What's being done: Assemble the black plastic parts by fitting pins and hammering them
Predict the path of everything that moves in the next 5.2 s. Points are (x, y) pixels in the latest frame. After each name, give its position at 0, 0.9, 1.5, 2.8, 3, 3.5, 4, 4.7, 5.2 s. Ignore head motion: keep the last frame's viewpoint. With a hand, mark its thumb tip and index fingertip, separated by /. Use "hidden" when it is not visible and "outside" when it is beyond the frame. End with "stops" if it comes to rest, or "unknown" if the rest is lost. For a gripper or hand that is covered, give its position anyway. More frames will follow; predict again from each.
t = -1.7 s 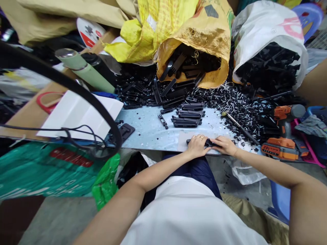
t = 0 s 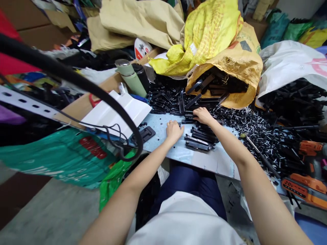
black plastic channel bar: hidden (220, 157) (221, 160) (211, 162) (213, 162) (205, 160) (205, 160) (208, 161) (216, 162)
short black plastic link: (179, 127) (205, 147) (217, 162) hidden hidden hidden hidden hidden (206, 167)
flat black plastic arm: hidden hidden hidden (278, 122) (289, 127) (245, 167) (222, 174) (227, 171) (235, 175)
left hand: (182, 126)/(177, 124) (205, 150)/(207, 146) (215, 160)/(218, 150) (205, 162)/(211, 157) (211, 162)/(216, 150) (221, 168)/(224, 162) (217, 180)/(216, 163) (223, 173)/(221, 162) (233, 128)/(233, 128)
right hand: (193, 119)/(193, 117) (219, 162)/(217, 153) (220, 163)/(219, 148) (274, 124)/(280, 122) (283, 127)/(287, 121) (235, 170)/(226, 166) (219, 176)/(224, 173) (224, 172)/(228, 170) (240, 151)/(238, 150)

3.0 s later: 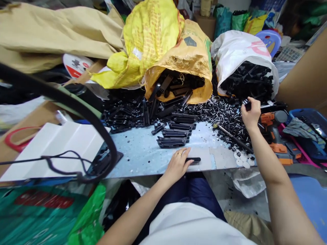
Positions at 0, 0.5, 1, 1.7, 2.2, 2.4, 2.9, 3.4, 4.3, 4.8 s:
black plastic channel bar: (191, 160) (184, 161) (184, 161) (188, 160) (196, 158) (196, 158) (196, 158) (196, 157) (198, 160) (196, 172)
flat black plastic arm: (247, 104) (216, 154) (204, 167) (208, 163) (215, 164) (215, 164) (215, 164) (215, 164) (213, 162) (209, 176)
small metal pin: hidden hidden hidden hidden hidden hidden (214, 121) (207, 156) hidden hidden
left hand: (191, 160)/(192, 147) (202, 162)/(204, 155) (202, 175)/(198, 159) (206, 166)/(203, 156) (206, 119)/(207, 119) (205, 122)/(207, 122) (176, 154)/(179, 154) (181, 157)/(182, 158) (208, 170)/(204, 157) (196, 168)/(190, 168)
right hand: (244, 105)/(245, 99) (209, 161)/(204, 159) (203, 170)/(207, 165) (206, 164)/(211, 161) (216, 140)/(215, 138) (219, 118)/(218, 116) (212, 120)/(212, 118) (207, 156)/(206, 157) (210, 165)/(204, 159) (210, 178)/(217, 171)

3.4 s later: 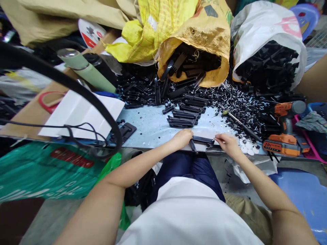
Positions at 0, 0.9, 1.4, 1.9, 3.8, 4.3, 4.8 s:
orange cordless drill: (286, 128) (286, 128) (286, 128) (286, 128) hidden (201, 82) (190, 76)
black plastic channel bar: (203, 140) (204, 143) (202, 152) (203, 180) hidden hidden hidden
flat black plastic arm: (217, 148) (218, 146) (214, 157) (214, 184) hidden hidden hidden
left hand: (189, 138)/(189, 139) (213, 153)/(210, 141) (203, 148)/(197, 148) (187, 187)/(203, 162) (206, 115)/(197, 106) (209, 115)/(202, 106) (210, 116)/(202, 106)
right hand: (214, 139)/(213, 141) (215, 149)/(210, 143) (216, 158)/(222, 154) (197, 151)/(188, 141) unknown

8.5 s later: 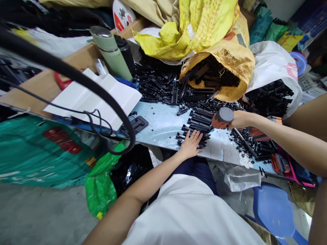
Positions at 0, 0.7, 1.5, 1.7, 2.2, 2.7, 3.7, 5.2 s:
orange cordless drill: (240, 122) (237, 130) (260, 163) (275, 161) (271, 153) (272, 154) (274, 155) (274, 155)
batch of black plastic assemblies: (197, 127) (197, 127) (197, 127) (197, 127) (197, 127) (197, 127) (197, 130) (136, 168)
left hand: (203, 149)/(203, 134) (202, 148)/(202, 134) (199, 149)/(199, 136) (198, 150)/(198, 136) (196, 151)/(197, 136) (199, 152)/(199, 149) (185, 149)/(176, 158) (127, 161)/(122, 162)
right hand: (229, 128)/(227, 127) (225, 139)/(224, 137) (247, 157)/(246, 151) (266, 148)/(266, 146) (267, 144)/(266, 146) unknown

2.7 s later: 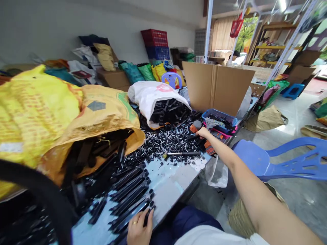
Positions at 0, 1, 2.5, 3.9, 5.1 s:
batch of black plastic assemblies: (131, 201) (131, 196) outside hidden hidden
left hand: (151, 212)/(150, 208) outside outside (73, 210)/(79, 204) (128, 203)/(134, 200)

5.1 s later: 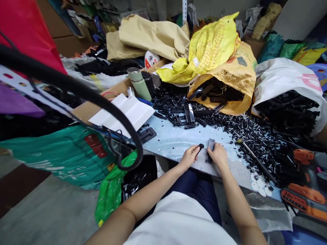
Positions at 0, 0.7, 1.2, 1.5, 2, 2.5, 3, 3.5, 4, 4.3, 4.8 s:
black plastic channel bar: (210, 149) (210, 155) (209, 153) (202, 160) (202, 163) (199, 159) (198, 157) (196, 160) (211, 161) (211, 161) (208, 159)
short black plastic link: (199, 148) (202, 156) (196, 157) (193, 157) (193, 159) (192, 162) hidden hidden hidden hidden (198, 163)
flat black plastic arm: hidden hidden hidden hidden (283, 122) (241, 153) (221, 173) (228, 168) (225, 171) stops
small metal pin: hidden hidden hidden hidden hidden hidden hidden hidden hidden (226, 140) (196, 150)
small metal pin: hidden hidden hidden hidden hidden hidden hidden hidden hidden (238, 156) (222, 162)
left hand: (201, 146)/(202, 148) (205, 156)/(207, 150) (203, 151)/(207, 146) (196, 158)/(195, 148) (202, 166)/(207, 163) (219, 164)/(220, 164) (206, 165)/(211, 160) (208, 170)/(208, 161) (230, 151)/(232, 148) (222, 143)/(225, 143) (197, 150)/(198, 149)
right hand: (208, 146)/(214, 145) (207, 158)/(205, 147) (205, 158)/(206, 145) (242, 131)/(247, 126) (273, 126)/(275, 121) (225, 155)/(224, 151) (214, 176)/(216, 173) (214, 168)/(213, 167) (222, 171)/(222, 169) (239, 158)/(236, 156) (223, 163)/(221, 163)

